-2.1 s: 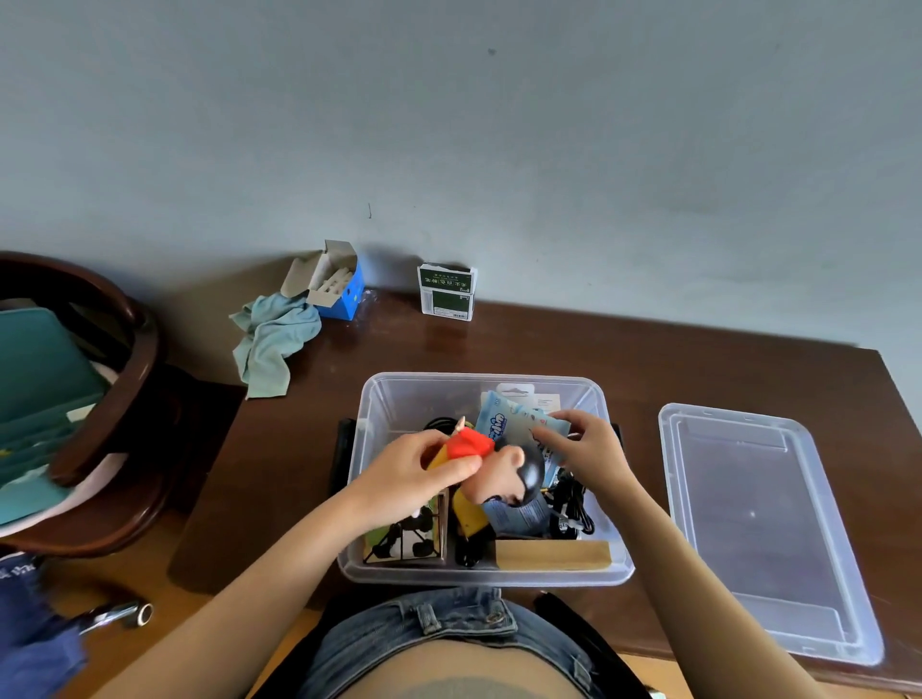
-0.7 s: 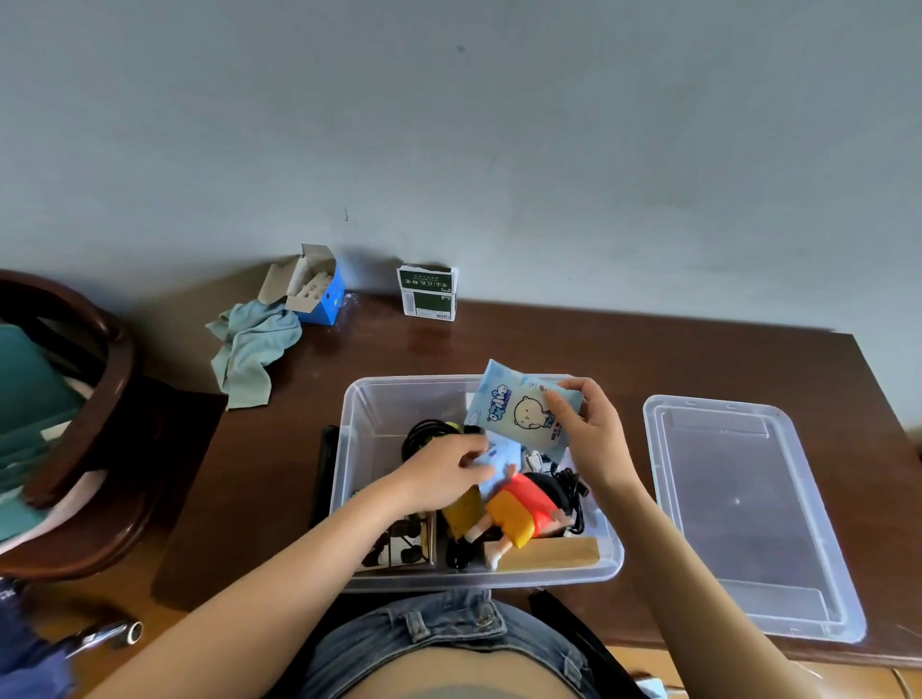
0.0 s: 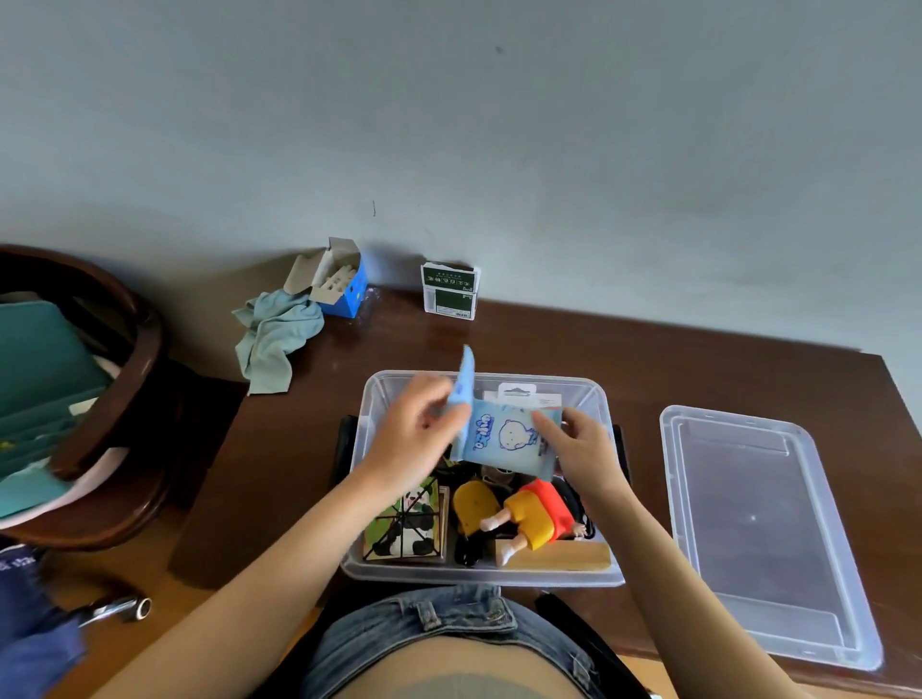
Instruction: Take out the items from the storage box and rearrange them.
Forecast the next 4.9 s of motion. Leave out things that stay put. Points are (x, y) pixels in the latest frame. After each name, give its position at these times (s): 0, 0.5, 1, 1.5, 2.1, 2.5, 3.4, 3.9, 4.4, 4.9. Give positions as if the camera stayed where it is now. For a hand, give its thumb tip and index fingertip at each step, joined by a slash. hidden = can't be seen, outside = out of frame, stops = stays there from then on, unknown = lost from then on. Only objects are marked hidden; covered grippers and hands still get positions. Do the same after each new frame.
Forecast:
blue wet wipes packet: (507, 437) (467, 422) (428, 406) (373, 411) (306, 417) (308, 427) (299, 414) (348, 396) (318, 392) (312, 399)
blue wet wipes packet: (462, 382) (501, 431) (482, 430) (455, 457) (347, 424) (353, 441) (347, 427) (394, 418) (367, 414) (363, 415)
coiled black cable: (441, 428) (441, 428) hidden hidden (424, 446) (423, 455) (477, 417) (541, 486) (543, 477) (543, 477)
yellow utility knife: hidden hidden hidden hidden hidden hidden (442, 469) (442, 469) (442, 469) (433, 446)
left hand: (473, 409)/(459, 425) (507, 461)/(513, 467) (445, 416)/(467, 414) (423, 398)/(463, 411) (335, 405)/(342, 396) (340, 423)/(347, 413) (330, 410)/(337, 398) (380, 399)/(388, 387) (353, 395)/(357, 382) (347, 403)/(344, 388)
right hand: (535, 412)/(531, 422) (524, 412)/(509, 418) (498, 421)/(505, 424) (432, 418)/(451, 407) (449, 450)/(444, 422) (447, 476)/(429, 429) (481, 444)/(457, 391) (530, 511)/(514, 440) (436, 441)/(453, 450) (420, 434)/(432, 429)

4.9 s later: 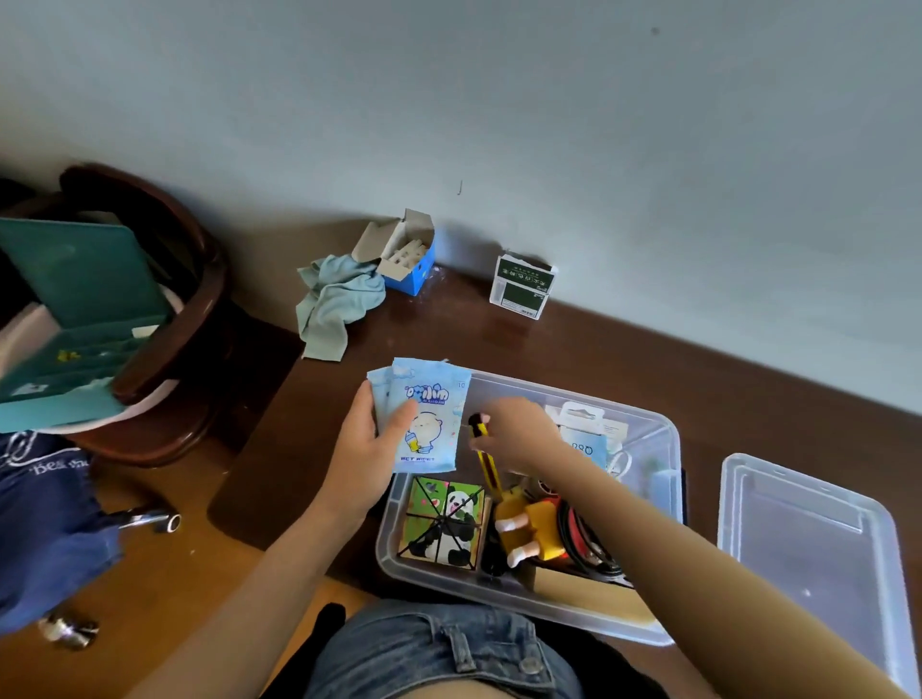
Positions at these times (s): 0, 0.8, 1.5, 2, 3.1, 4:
cartoon boy figurine in red and yellow: (545, 529) (545, 529) (545, 529) (545, 529) (545, 529) (583, 531)
blue wet wipes packet: (426, 417) (493, 428) (466, 446) (480, 442) (463, 432) (462, 445)
yellow utility knife: (486, 454) (645, 480) (639, 450) stops
left hand: (413, 400)/(411, 383) (480, 423)/(490, 394) (464, 416)/(450, 399) unknown
right hand: (473, 438)/(486, 435) (666, 459)/(669, 464) (497, 431)/(496, 426) (494, 436)/(489, 437) (472, 447)/(469, 436) (606, 468)/(596, 455)

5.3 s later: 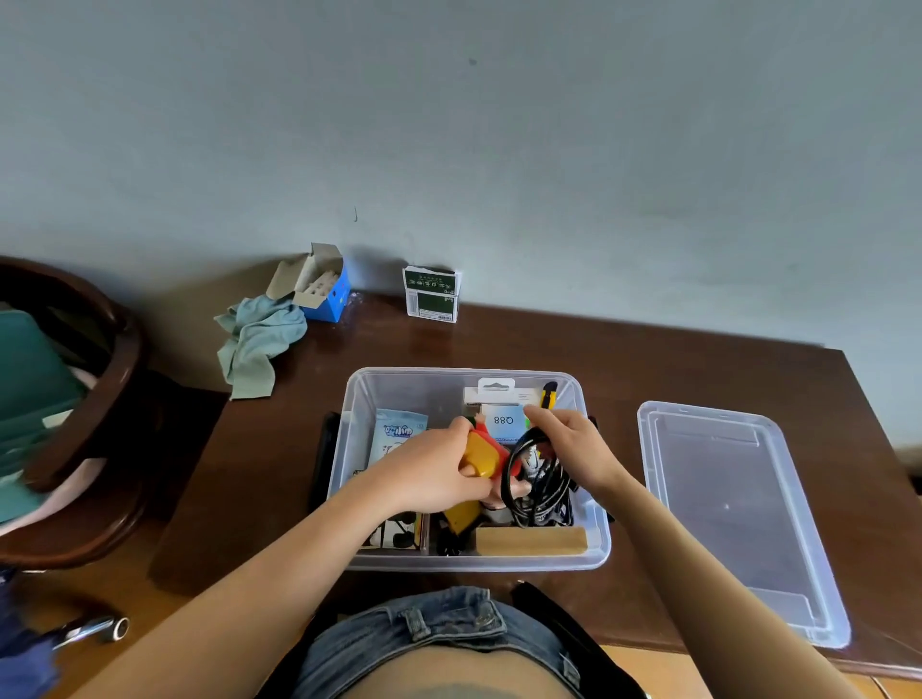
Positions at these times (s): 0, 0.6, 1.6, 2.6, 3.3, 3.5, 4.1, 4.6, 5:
cartoon boy figurine in red and yellow: (487, 458) (448, 420) (410, 422) (391, 418) (391, 408) (392, 407) (389, 416) stops
coiled black cable: (536, 477) (542, 490) (513, 478) (513, 478) (513, 478) (513, 478) (513, 478) (513, 478) (503, 483)
left hand: (497, 482)/(474, 445) (446, 426)/(429, 417) (362, 405)/(384, 393) (385, 417)/(404, 388) (397, 418)/(398, 390) (402, 419)/(393, 393) (409, 423)/(404, 426) (434, 494)/(420, 468) (436, 495)/(425, 473)
right hand: (523, 407)/(551, 437) (510, 428)/(535, 447) (400, 446)/(403, 390) (404, 409)/(398, 427) (403, 417)/(407, 425) (408, 411)/(417, 408) (492, 403)/(472, 410) (530, 435)/(511, 439) (523, 442)/(510, 442)

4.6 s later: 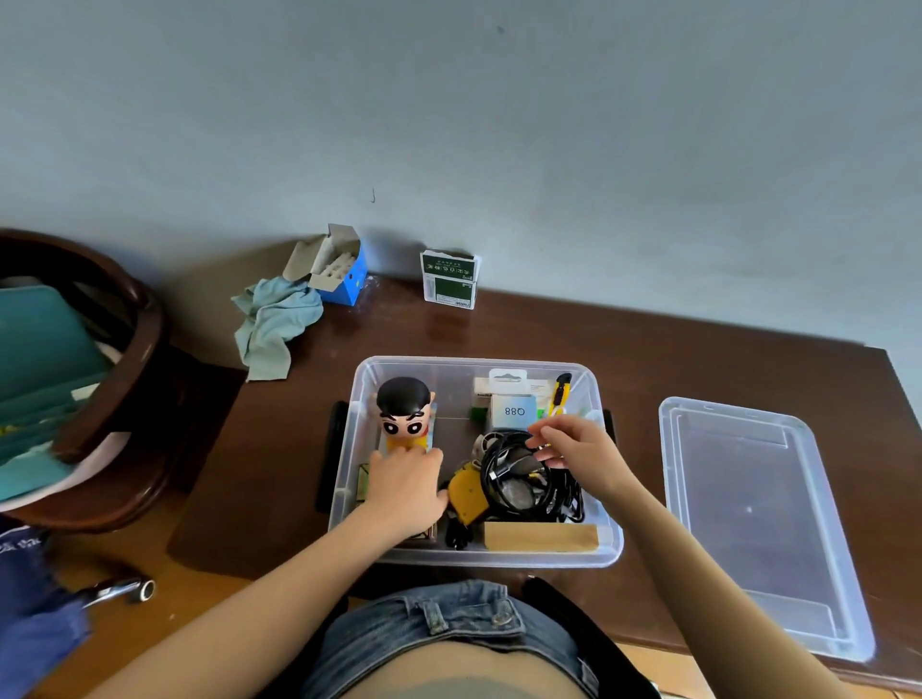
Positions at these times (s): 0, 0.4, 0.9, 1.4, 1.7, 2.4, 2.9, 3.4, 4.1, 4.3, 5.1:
coiled black cable: (520, 474) (518, 476) (519, 470) (514, 449) (512, 447) (476, 468) (411, 415) (417, 424) (476, 420) stops
left hand: (447, 485)/(433, 458) (450, 486)/(439, 463) (501, 470)/(477, 484) (492, 436)/(486, 453) (487, 431)/(485, 436) (482, 440)/(483, 462) (416, 404)/(411, 413) (425, 420)/(422, 431) (487, 439)/(473, 434) (485, 436)/(476, 433) (482, 441)/(482, 429)
right hand: (547, 430)/(527, 434) (540, 437)/(527, 436) (545, 470)/(556, 461) (543, 424)/(553, 426) (524, 422)/(534, 429) (480, 410)/(472, 409) (490, 439)/(523, 462) (500, 458)/(515, 448) (548, 450)/(554, 402) (515, 448)/(535, 421) (542, 448)/(532, 379)

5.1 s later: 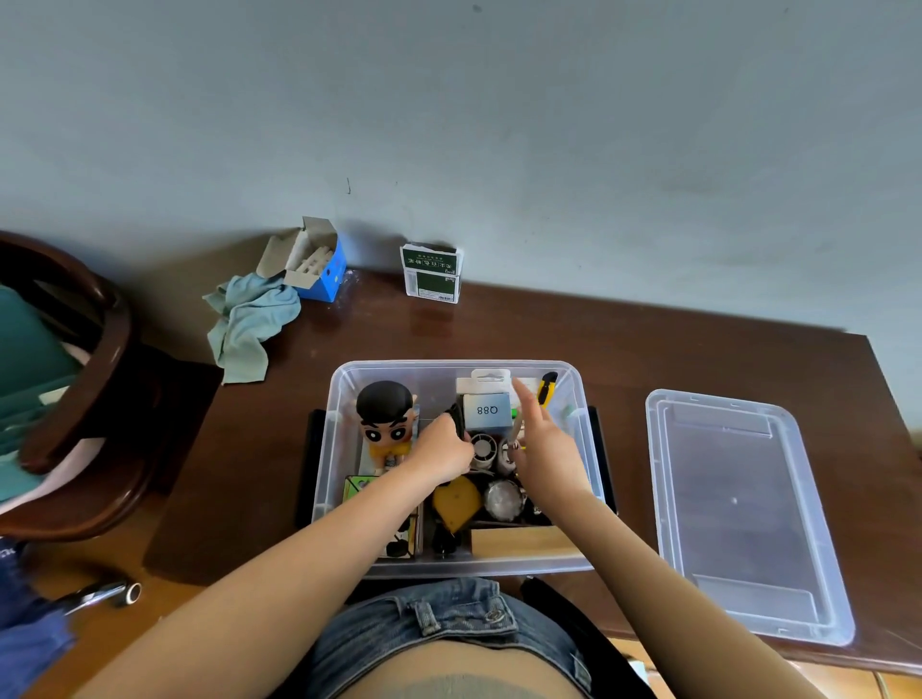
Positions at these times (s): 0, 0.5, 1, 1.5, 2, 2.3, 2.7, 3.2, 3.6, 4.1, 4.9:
coiled black cable: (457, 417) (452, 407) (442, 411) (378, 422) (372, 421) (390, 418) (381, 412) (376, 415) (373, 411) (411, 420) (407, 437)
yellow utility knife: (546, 389) (546, 389) (546, 389) (546, 389) (546, 389) (546, 389) (546, 389) (546, 389) (520, 424) (545, 415) (449, 407)
yellow tape measure: (457, 502) (457, 502) (457, 502) (441, 509) (447, 512) (450, 445) (424, 411) (418, 414) (417, 410) (447, 420) (443, 441)
left hand: (467, 443)/(468, 429) (458, 417)/(456, 418) (441, 405)/(445, 414) (372, 432)/(383, 430) (368, 431)/(379, 429) (404, 417)/(409, 425) (411, 422)/(410, 416) (396, 412)/(405, 405) (418, 419)/(405, 405) (438, 419)/(447, 405) (432, 426)/(448, 418)
right hand: (529, 447)/(518, 378) (530, 442)/(520, 443) (552, 448)/(548, 459) (451, 497)/(433, 478) (456, 496)/(448, 482) (450, 447)/(450, 434) (450, 407)/(439, 416) (570, 404)/(557, 393) (572, 408)/(551, 417) (569, 432)/(588, 432) (447, 484)/(459, 501)

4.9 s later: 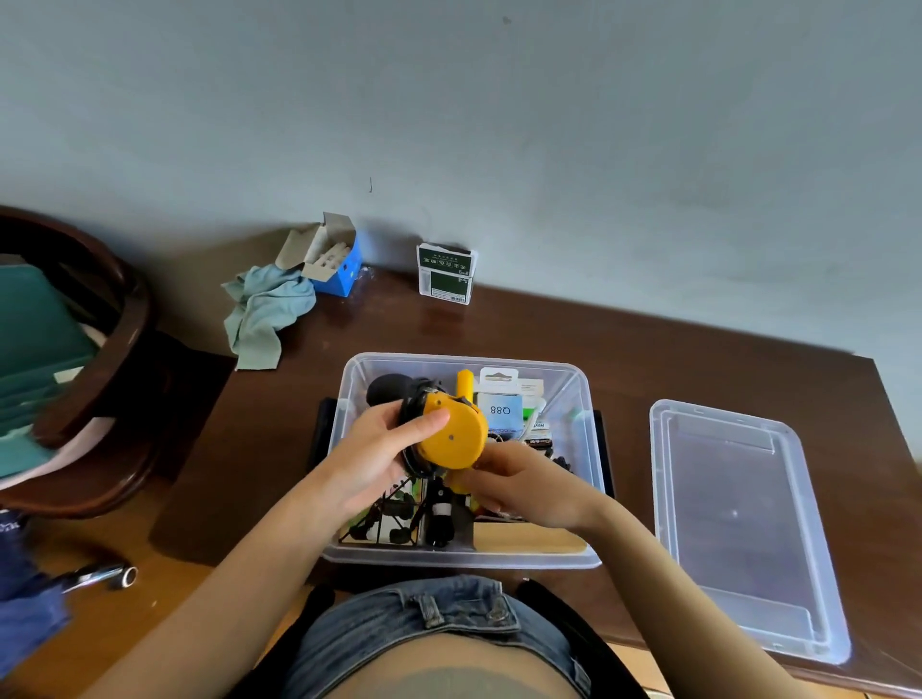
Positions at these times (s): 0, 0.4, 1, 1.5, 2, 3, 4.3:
coiled black cable: (418, 425) (368, 430) (378, 425) (361, 409) (354, 388) (421, 411) (410, 408)
yellow utility knife: (465, 389) (401, 507) (382, 504) stops
yellow tape measure: (452, 431) (391, 468) (402, 465) (398, 457) (383, 512) (391, 513) (391, 513)
bundled black power cord: (544, 487) (544, 487) (544, 487) (544, 487) (544, 487) (544, 487) (557, 440)
left hand: (443, 415)/(457, 410) (403, 444)/(396, 455) (381, 417)/(377, 434) (360, 410)/(381, 411) (351, 377)/(378, 370) (446, 433)/(453, 420) (410, 387)/(429, 402)
right hand: (453, 473)/(464, 491) (410, 504)/(414, 526) (392, 469)/(436, 493) (374, 455)/(417, 435) (381, 483)/(411, 492) (421, 392)/(415, 376) (566, 446)/(588, 440)

